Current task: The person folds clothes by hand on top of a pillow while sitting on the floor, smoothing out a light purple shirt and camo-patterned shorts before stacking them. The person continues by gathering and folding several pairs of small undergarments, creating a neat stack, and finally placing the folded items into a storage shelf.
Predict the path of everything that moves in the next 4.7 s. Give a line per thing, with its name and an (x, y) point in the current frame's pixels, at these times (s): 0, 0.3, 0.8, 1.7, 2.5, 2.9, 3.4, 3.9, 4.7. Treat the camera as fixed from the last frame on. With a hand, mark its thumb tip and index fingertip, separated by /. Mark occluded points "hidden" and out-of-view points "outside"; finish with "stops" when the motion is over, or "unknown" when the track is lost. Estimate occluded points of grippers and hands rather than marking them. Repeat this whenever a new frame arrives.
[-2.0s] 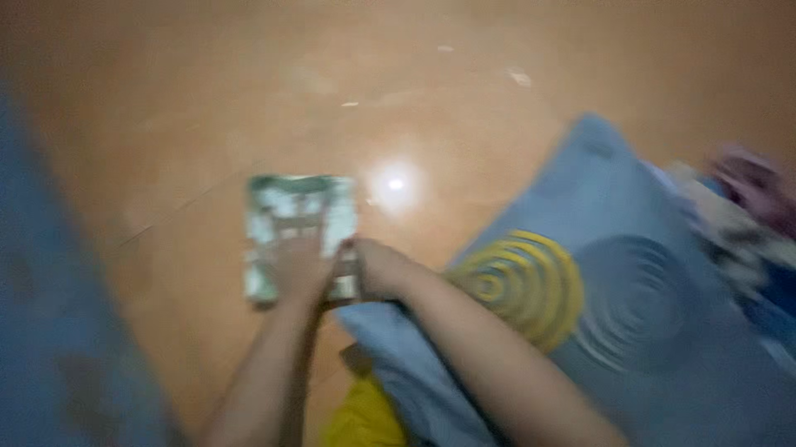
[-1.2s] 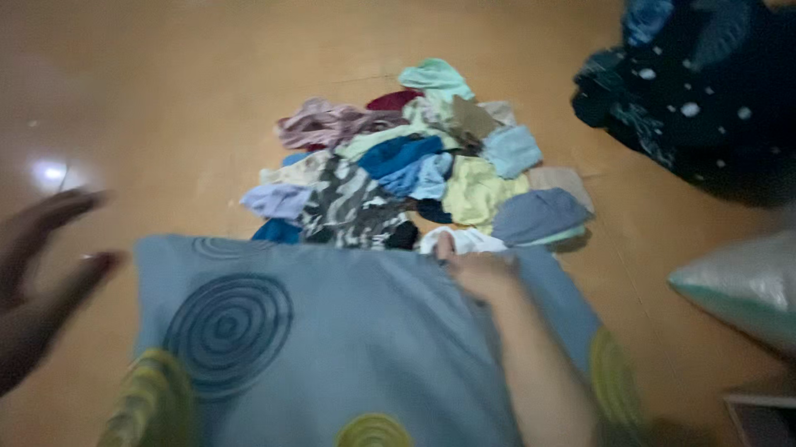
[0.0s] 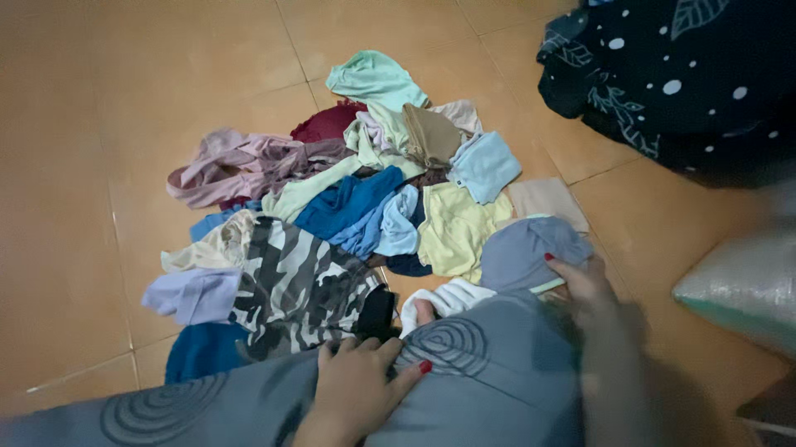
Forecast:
blue-gray pillow with circle pattern: (323, 420) (316, 423) (327, 423) (397, 374) stops
light purple shirt: (193, 294) (193, 294) (193, 294) (193, 294) (193, 294) (193, 294) (241, 285) (221, 399) outside
gray camo shorts: (305, 288) (305, 288) (305, 288) (305, 288) (327, 289) (319, 288) (328, 287) (437, 238) outside
left hand: (419, 373)/(397, 350) (415, 366)/(394, 346) (421, 369)/(396, 338) outside outside (128, 425)/(105, 379) (247, 337)/(231, 316) outside unknown
right hand: (553, 261)/(570, 254) (539, 251)/(542, 243) (554, 244)/(588, 227) (460, 357)/(454, 368) (321, 347)/(300, 329) (318, 331)/(323, 320) (364, 282)/(370, 271) (510, 278)/(474, 231) outside

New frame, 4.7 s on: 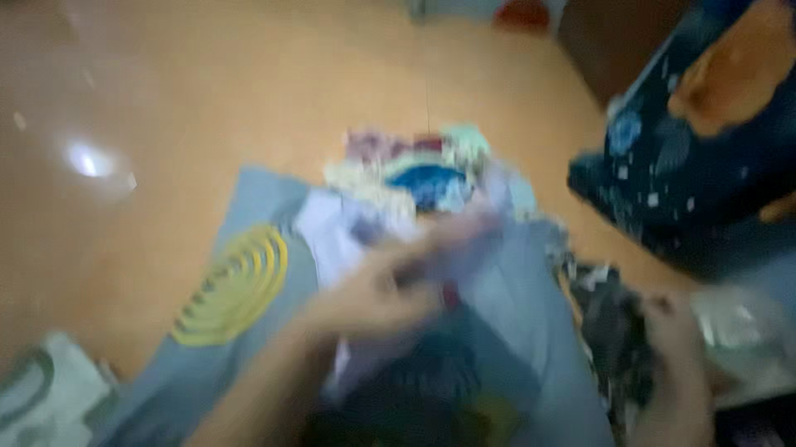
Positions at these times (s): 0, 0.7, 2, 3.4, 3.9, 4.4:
light purple shirt: (367, 255) (409, 273) (418, 265) (397, 305) (431, 263) (445, 231)
gray camo shorts: (612, 341) (631, 340) stops
left hand: (442, 285)/(484, 211) (438, 362)/(461, 325) (404, 340)/(409, 326) (362, 218)/(360, 194) (451, 380)/(464, 368) (440, 368)/(444, 364)
right hand: (648, 275)/(649, 277) (550, 333)/(540, 319) (546, 350)/(533, 328) (418, 408)/(412, 388) (448, 253)/(447, 240) (442, 193)/(442, 186)

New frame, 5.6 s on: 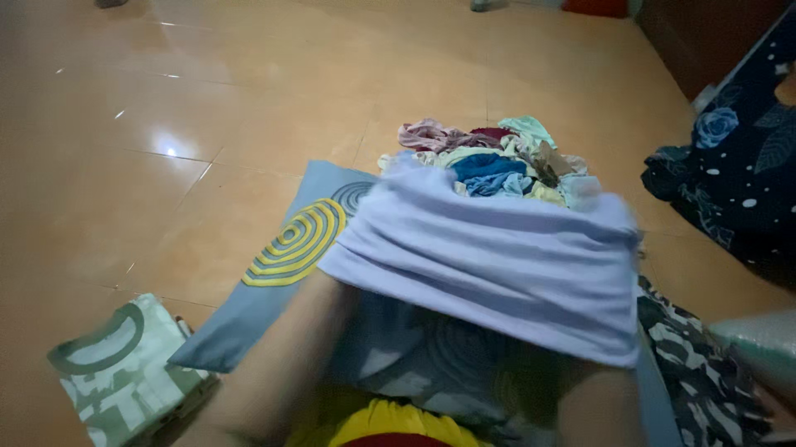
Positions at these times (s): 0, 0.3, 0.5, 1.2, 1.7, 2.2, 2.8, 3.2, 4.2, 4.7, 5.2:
blue-gray pillow with circle pattern: (429, 317) (429, 317) (429, 317) (429, 317) (429, 317) (429, 317) (449, 326) (449, 347) (446, 341) stops
light purple shirt: (485, 261) (477, 301) (477, 274) (523, 189) (488, 254) (476, 287) (476, 287) (476, 287) (519, 235) (481, 319) (487, 321)
left hand: (438, 218)/(459, 216) (438, 230)/(459, 230) (443, 235)/(464, 234) (334, 111)/(323, 90) (366, 127)/(356, 102) (381, 314)/(394, 268) (288, 283)/(274, 286) (271, 308)/(247, 313) (402, 195)/(400, 161) (325, 357)/(341, 334) (325, 337)/(317, 318)
right hand: (565, 236)/(557, 228) (591, 230)/(574, 217) (607, 221)/(586, 206) (698, 173)/(728, 154) (669, 197)/(685, 174) (554, 411)/(546, 348) (656, 426)/(683, 403) (700, 443)/(721, 412) (664, 217)/(660, 214) (664, 431)/(616, 392) (713, 413)/(689, 381)

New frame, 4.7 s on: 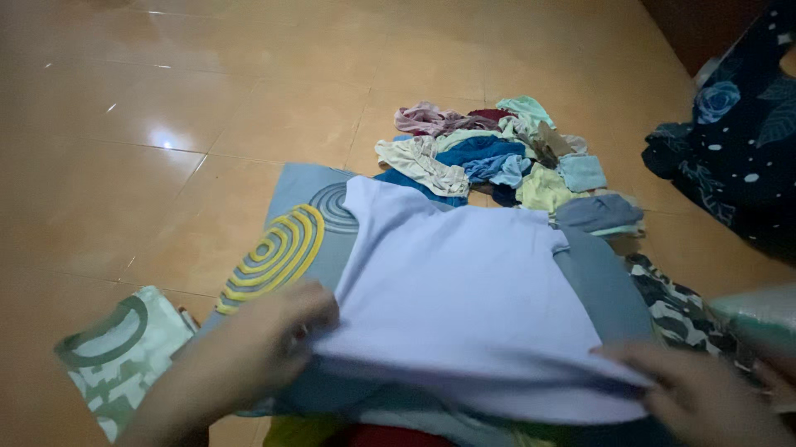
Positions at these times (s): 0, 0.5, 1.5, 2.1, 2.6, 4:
light purple shirt: (466, 298) (474, 299) (518, 308) (519, 186) (446, 144) (456, 325)
left hand: (309, 348)/(324, 323) (308, 327)/(298, 309) (425, 207)/(388, 200) (336, 35)/(340, 32) (289, 124)/(281, 91) (365, 195)/(364, 176)
right hand: (650, 392)/(603, 358) (696, 371)/(673, 342) (485, 446)/(456, 429) (681, 179)/(675, 142) (681, 218)/(674, 207) (559, 258)/(565, 237)

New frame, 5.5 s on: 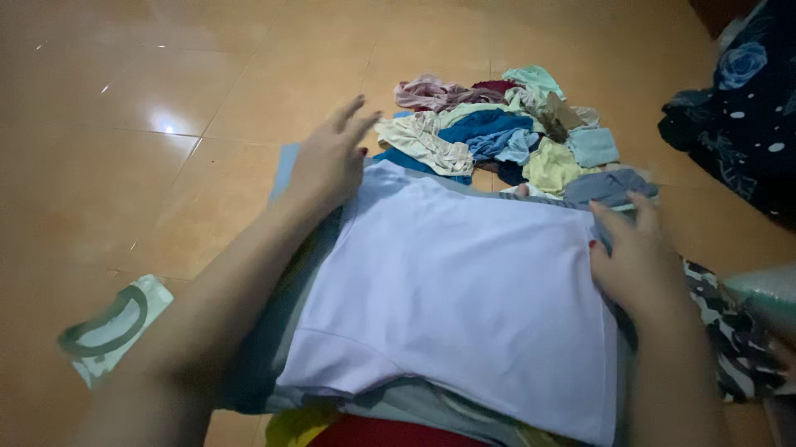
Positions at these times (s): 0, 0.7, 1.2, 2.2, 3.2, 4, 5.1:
light purple shirt: (460, 292) (458, 276) (464, 280) (464, 289) (464, 287) (486, 276) (483, 284)
left hand: (363, 158)/(379, 123) (352, 259)/(335, 229) (363, 263)/(340, 246) (369, 219)/(341, 177) (405, 205)/(387, 177) (439, 311)/(434, 249) (427, 298)/(429, 245)
right hand: (593, 245)/(596, 203) (493, 335)/(508, 286) (496, 336)/(511, 288) (515, 347)/(521, 289) (529, 240)/(555, 215) (543, 371)/(565, 316) (680, 349)/(699, 339)

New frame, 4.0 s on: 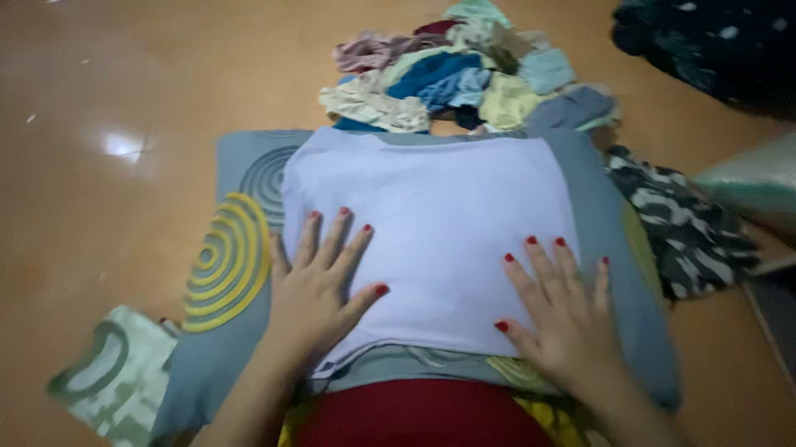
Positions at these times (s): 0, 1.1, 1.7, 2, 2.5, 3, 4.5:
gray camo shorts: (682, 226) (682, 226) (781, 115) (516, 39) (439, 228) (403, 200) (389, 269)
left hand: (385, 289)/(366, 229) (373, 280)/(362, 226) (375, 279)/(363, 222) (363, 274)/(356, 226) (335, 261)/(364, 243) (379, 200)/(372, 150) (312, 425)/(307, 383)
right hand: (499, 321)/(509, 262) (637, 262)/(652, 248) outside (519, 212)/(485, 182) (377, 302)/(382, 260) (392, 214)/(393, 184) (490, 390)/(469, 375)

